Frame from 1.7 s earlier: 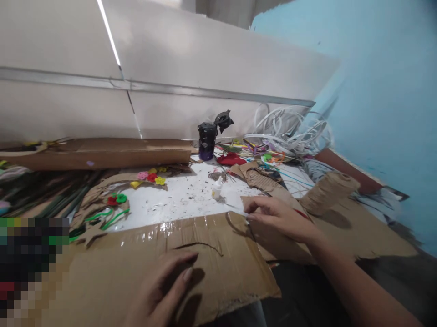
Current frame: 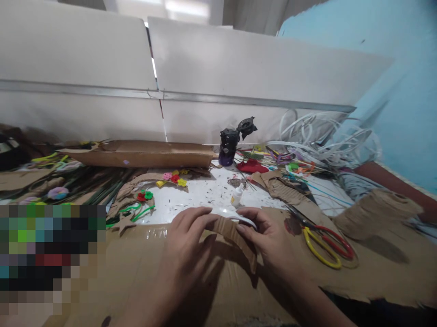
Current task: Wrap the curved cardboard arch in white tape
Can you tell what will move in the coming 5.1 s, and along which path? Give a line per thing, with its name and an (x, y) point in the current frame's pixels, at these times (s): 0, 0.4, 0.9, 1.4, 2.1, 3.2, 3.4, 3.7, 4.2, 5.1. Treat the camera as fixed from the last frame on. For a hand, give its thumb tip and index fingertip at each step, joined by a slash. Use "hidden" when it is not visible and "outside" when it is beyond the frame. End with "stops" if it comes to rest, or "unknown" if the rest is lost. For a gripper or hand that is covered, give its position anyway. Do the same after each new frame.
curved cardboard arch: (231, 231) (223, 227) (205, 219) (203, 216) (202, 213) (201, 211) (197, 214) (198, 207) stops
coiled white tape strip: (234, 216) (230, 218) (226, 231) (220, 228) (209, 225) (209, 226) (220, 223) (222, 224) (223, 234) (236, 260)
left hand: (210, 236)/(218, 228) (219, 230)/(221, 232) (205, 214)/(203, 212) (206, 221)/(202, 212) (204, 226)/(201, 222) (200, 224)/(195, 215) (193, 227)/(191, 209) (205, 221)/(207, 220) (223, 215)/(217, 221) (239, 229)/(232, 237)
right hand: (236, 226)/(239, 214) (234, 226)/(236, 216) (229, 224)/(228, 221) (219, 220)/(224, 221) (209, 221)/(214, 225) (209, 220)/(214, 224) (218, 212)/(224, 217) (225, 214)/(228, 218) (226, 223)/(226, 223) (331, 245)/(322, 226)

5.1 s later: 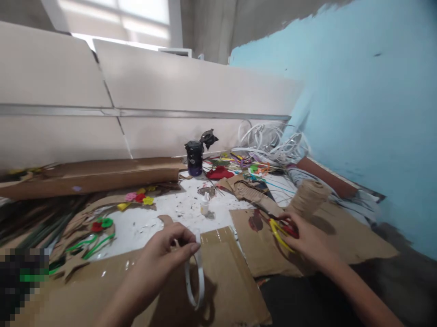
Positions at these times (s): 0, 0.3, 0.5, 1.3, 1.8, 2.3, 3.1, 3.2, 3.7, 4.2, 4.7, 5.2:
curved cardboard arch: (168, 223) (168, 223) (168, 223) (168, 223) (168, 223) (168, 223) (168, 223) (168, 223) (168, 223) (169, 236) (163, 217) (164, 221)
coiled white tape strip: (195, 276) (196, 280) (198, 282) (195, 288) (194, 289) (194, 287) (198, 249) (195, 248) (197, 251) (196, 243) (184, 240) (180, 241)
red and yellow handled scissors: (279, 226) (270, 239) (262, 252) (245, 260) (245, 260) (253, 238) (259, 229) stops
left hand: (198, 242)/(192, 252) (201, 244)/(197, 252) (203, 251)/(199, 257) (205, 255)/(204, 261) (204, 256)/(204, 261) (204, 251)/(200, 257) (196, 232)/(193, 238) (195, 232)/(192, 238) (167, 234)/(172, 235) (164, 247)/(158, 252) (162, 228)/(159, 227) (160, 235)/(160, 231)

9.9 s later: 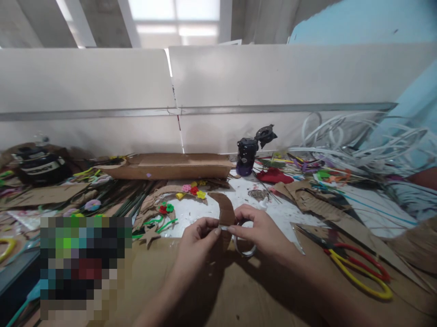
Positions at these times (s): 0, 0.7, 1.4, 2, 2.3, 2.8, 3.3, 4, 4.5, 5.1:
curved cardboard arch: (227, 221) (226, 221) (220, 222) (217, 224) (216, 221) (219, 229) (221, 238) (227, 248) (230, 254) (230, 254)
coiled white tape strip: (245, 243) (248, 246) (247, 244) (249, 244) (255, 241) (257, 242) (250, 243) (251, 242) (254, 240) (255, 239)
red and yellow handled scissors: (339, 254) (339, 254) (339, 254) (339, 254) (339, 251) (349, 253) (290, 279) (258, 278) (253, 276) (252, 274)
left hand: (230, 228)/(224, 228) (233, 228)/(228, 235) (228, 227)/(224, 228) (225, 231)/(219, 227) (227, 228)/(219, 222) (227, 226)/(220, 224) (228, 230)/(219, 229) (232, 236)/(226, 231) (232, 242)/(225, 240) (232, 242)/(226, 238)
right hand: (230, 228)/(232, 228) (228, 231)/(232, 231) (240, 237)/(229, 228) (270, 228)/(261, 223) (349, 247)/(336, 239) (365, 266)/(339, 236) (282, 298)/(270, 278) (248, 293)/(245, 282) (251, 289)/(242, 275) (245, 287)/(240, 273)

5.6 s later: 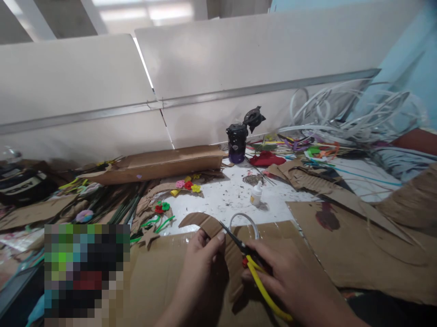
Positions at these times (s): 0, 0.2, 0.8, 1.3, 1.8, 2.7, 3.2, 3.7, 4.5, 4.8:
curved cardboard arch: (228, 243) (223, 238) (217, 234) (212, 233) (227, 231) (227, 233) (199, 222) (201, 223) (205, 221) (210, 222)
coiled white tape strip: (244, 228) (244, 228) (244, 228) (244, 228) (244, 228) (244, 228) (237, 244) (240, 250) (227, 235) (223, 231)
red and yellow handled scissors: (251, 259) (255, 256) (273, 254) (290, 241) (306, 235) stops
left hand: (229, 236)/(219, 236) (224, 230)/(217, 229) (219, 228)/(217, 224) (215, 231)/(208, 226) (228, 234)/(226, 225) (228, 238)/(220, 244) (198, 222)/(193, 227) (202, 224)/(197, 230) (207, 228)/(202, 225) (212, 232)/(203, 220)
right hand: (245, 271)/(237, 260) (247, 275)/(243, 258) (271, 273)/(251, 258) (287, 251)/(275, 228) (254, 233)/(251, 235) (228, 238)/(243, 243) (242, 228)/(230, 227) (245, 227)/(240, 227) (234, 233)/(229, 231) (230, 228)/(228, 228)

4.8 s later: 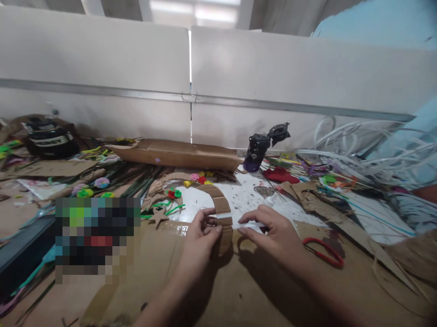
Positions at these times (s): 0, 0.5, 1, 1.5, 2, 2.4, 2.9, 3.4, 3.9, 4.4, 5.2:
coiled white tape strip: (247, 224) (234, 226) (225, 228) (225, 227) (228, 225) (227, 225) (228, 224) (228, 222) (229, 220) stops
left hand: (225, 225)/(216, 213) (225, 227)/(214, 225) (223, 229)/(216, 227) (228, 229)/(222, 221) (230, 229)/(225, 226) (230, 229)/(225, 226) (229, 229)/(223, 226) (232, 229)/(223, 225) stops
right hand: (242, 226)/(240, 226) (238, 226)/(234, 227) (232, 226)/(230, 228) (233, 226)/(230, 227) (235, 224)/(231, 226) (234, 226)/(230, 228) (235, 224)/(231, 227) stops

